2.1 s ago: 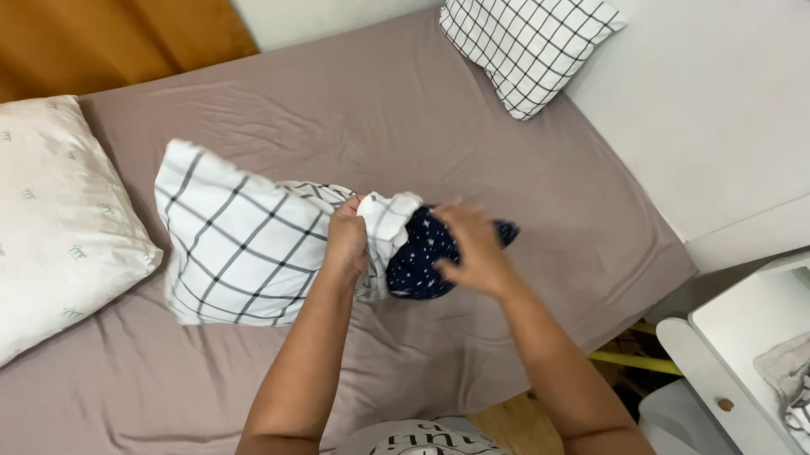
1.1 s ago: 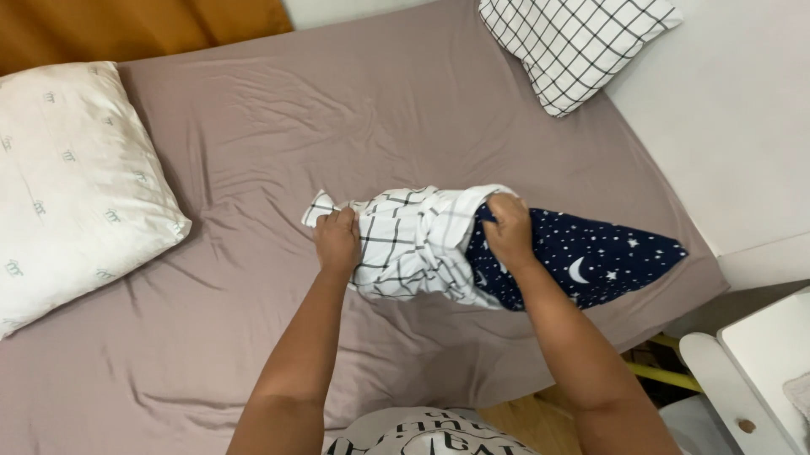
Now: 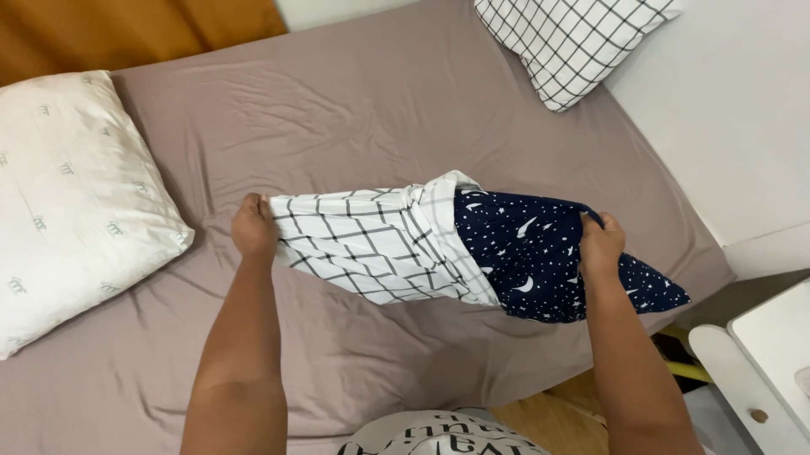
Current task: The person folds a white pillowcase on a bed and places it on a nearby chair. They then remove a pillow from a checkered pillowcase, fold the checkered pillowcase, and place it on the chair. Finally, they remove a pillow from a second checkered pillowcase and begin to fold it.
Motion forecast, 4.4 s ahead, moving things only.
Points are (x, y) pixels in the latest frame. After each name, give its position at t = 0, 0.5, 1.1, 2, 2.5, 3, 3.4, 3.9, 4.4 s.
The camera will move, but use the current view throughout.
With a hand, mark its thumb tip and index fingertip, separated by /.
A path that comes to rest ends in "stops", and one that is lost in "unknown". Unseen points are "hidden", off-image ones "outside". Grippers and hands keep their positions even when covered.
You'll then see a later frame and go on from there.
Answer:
white checkered pillowcase: (380, 243) (398, 261) (371, 258) (390, 215) (347, 255) (356, 275) (391, 249) (431, 244) (396, 289)
navy moon-and-star pillow: (544, 257) (523, 257) (532, 254) (500, 282) (490, 277) (525, 239) (516, 197) stops
left hand: (264, 196)/(263, 204) (387, 257)/(363, 219) (421, 287)/(407, 234) (319, 194)/(325, 210) (260, 232)/(257, 244) (266, 263)/(263, 269) (383, 212)/(375, 218) (347, 215)/(340, 219) (417, 249)/(418, 196)
right hand: (582, 214)/(581, 222) (534, 223)/(539, 231) (437, 263)/(453, 227) (496, 205)/(499, 195) (557, 219)/(554, 213) (611, 186)/(611, 181) (436, 247)/(442, 219) (510, 196)/(502, 184) (429, 241)/(422, 228)

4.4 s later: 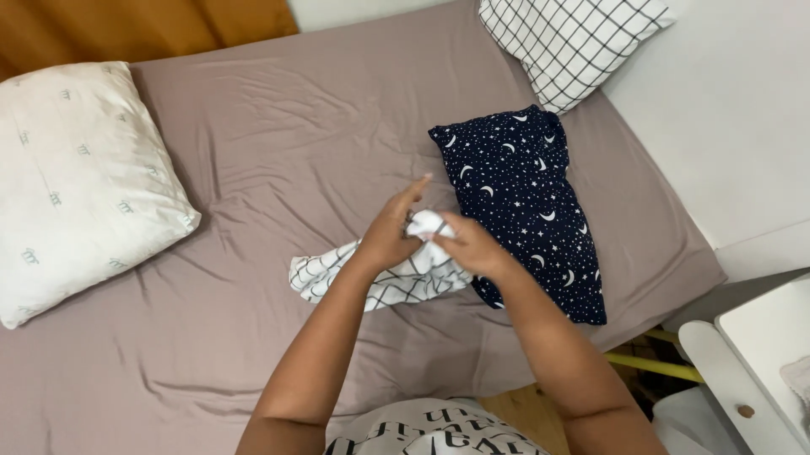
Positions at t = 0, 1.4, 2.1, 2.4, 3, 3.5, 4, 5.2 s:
white checkered pillowcase: (399, 276) (410, 269) (442, 228) (444, 230) (419, 239) (428, 253) (426, 241) (394, 261)
left hand: (421, 237)/(424, 185) (366, 246)/(370, 249) (315, 195)/(336, 173) (340, 200)/(332, 182) (289, 180)/(283, 167) (355, 184)/(339, 176) (313, 184)/(303, 176) (369, 234)/(388, 221)
right hand: (433, 230)/(426, 218) (499, 231)/(491, 224) (517, 240)/(518, 228) (519, 226)/(540, 204) (527, 226)/(534, 230) (515, 204)/(522, 213) (562, 191)/(556, 188) (439, 290)/(438, 281)

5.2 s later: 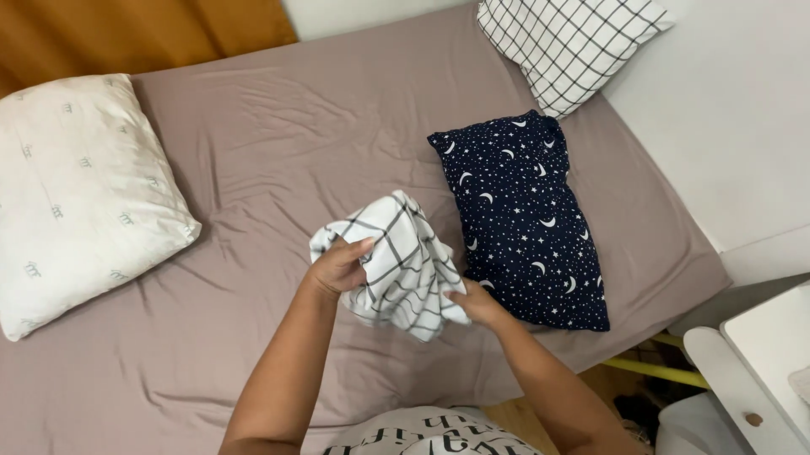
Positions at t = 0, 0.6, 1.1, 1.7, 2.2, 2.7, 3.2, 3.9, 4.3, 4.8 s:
white checkered pillowcase: (399, 265) (427, 264) (437, 234) (430, 286) (440, 227) (420, 237) (426, 249) (456, 236) (425, 264) (418, 218)
left hand: (373, 239)/(392, 226) (333, 213)/(351, 203) (315, 205)/(324, 199) (314, 252)/(306, 252) (290, 188)/(298, 192) (299, 188)/(298, 178) (316, 204)/(323, 191) (306, 198)/(294, 198) (318, 198)/(318, 202) (440, 220)/(449, 220)
right hand: (444, 293)/(443, 285) (539, 188)/(535, 188) (587, 199)/(578, 196) (539, 241)/(543, 229) (562, 202)/(559, 185) (560, 204)/(560, 197) (557, 219)/(563, 212) (585, 192)/(580, 193) (545, 191)/(543, 188) (445, 228)/(441, 214)

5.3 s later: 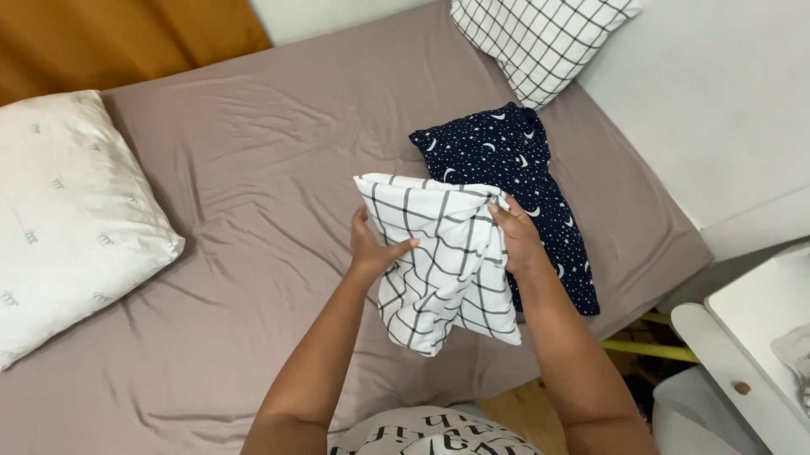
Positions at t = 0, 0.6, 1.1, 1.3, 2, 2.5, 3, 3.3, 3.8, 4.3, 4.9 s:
white checkered pillowcase: (440, 259) (467, 280) (619, 293) (694, 305) outside outside outside outside outside outside hidden
left hand: (417, 236)/(380, 211) (472, 254)/(482, 235) (567, 278)/(541, 220) (622, 309)/(574, 276) outside/(805, 324) (729, 350)/(726, 319) (722, 352)/(715, 327) (734, 318)/(734, 301) (602, 229)/(600, 217) (530, 189)/(529, 175) (540, 140)/(536, 121)
right hand: (491, 205)/(483, 193) (499, 273)/(516, 219) (665, 267)/(660, 254) (790, 284)/(765, 260) outside outside (793, 413)/outside (757, 340)/outside (631, 253)/(665, 213) (553, 193)/(575, 149) (565, 119)/(571, 102)

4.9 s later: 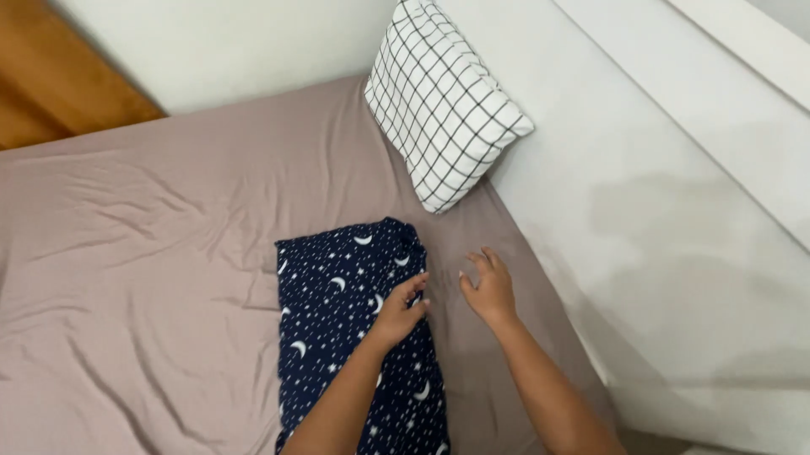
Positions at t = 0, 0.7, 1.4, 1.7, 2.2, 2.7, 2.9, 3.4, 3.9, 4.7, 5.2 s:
white checkered pillowcase: (440, 107) (440, 107) (435, 123) (425, 115) (391, 202) (408, 258) (409, 279) (398, 313) (387, 327) (395, 399) (405, 425)
white crown-print pillow: hidden hidden hidden hidden hidden hidden hidden hidden (318, 194) (287, 308) (311, 334)
left hand: (428, 303)/(427, 275) (471, 214)/(462, 184) (472, 204)/(461, 178) (460, 203)/(444, 180) (429, 239)/(376, 209) (390, 278)/(362, 256) (401, 290)/(390, 254) (379, 412)/(385, 383) (282, 378)/(255, 354) (284, 442)/(242, 375) (248, 392)/(240, 338)
right hand: (462, 276)/(471, 255) (473, 177)/(502, 150) (484, 171)/(491, 163) (458, 198)/(457, 186) (459, 312)/(451, 306) (438, 310)/(440, 290) (426, 271)/(437, 239) (359, 306)/(392, 269) (331, 416)/(342, 412) (260, 372)/(263, 354) (336, 403)/(337, 379)

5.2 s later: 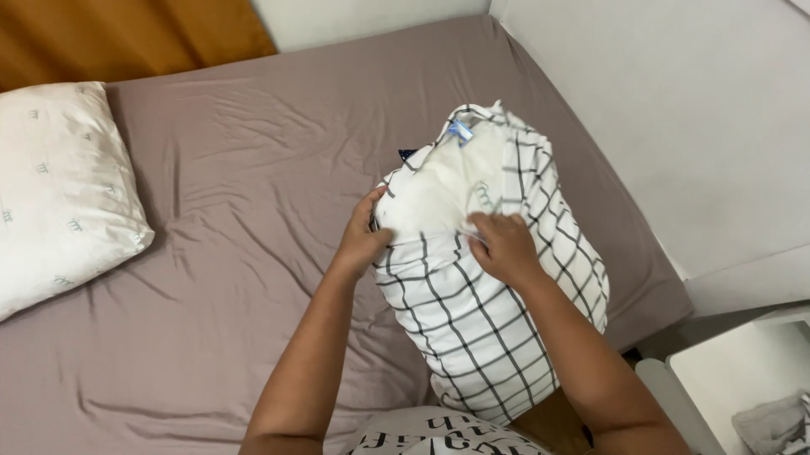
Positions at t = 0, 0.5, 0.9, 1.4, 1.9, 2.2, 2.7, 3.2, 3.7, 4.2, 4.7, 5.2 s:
white checkered pillowcase: (494, 297) (497, 297) (514, 309) (534, 309) (531, 311) (537, 304) (522, 316) (471, 327) (469, 335) (460, 333) (466, 343) (458, 343)
white crown-print pillow: (449, 183) (460, 189) (498, 213) (498, 216) (480, 218) (463, 226) (479, 244) (426, 236) (372, 245) (383, 240) (392, 236) (378, 227)
left hand: (390, 232)/(384, 189) (408, 228)/(418, 206) (416, 225)/(423, 223) (439, 283)/(434, 263) (403, 263)/(412, 245) (452, 194)/(443, 159) (474, 265)/(464, 209) (352, 265)/(359, 232) (450, 233)/(432, 174) (374, 186)/(363, 197) (344, 183)/(323, 184) (380, 306)/(359, 280)
right hand: (469, 239)/(470, 221) (433, 234)/(454, 196) (438, 264)/(457, 239) (504, 186)/(530, 208) (493, 179)/(516, 199) (463, 211)/(475, 214) (517, 161)/(537, 133) (531, 198)/(529, 195) (460, 233)/(454, 232) (492, 236)/(488, 233) (513, 272)/(513, 259) (459, 265)/(435, 242)

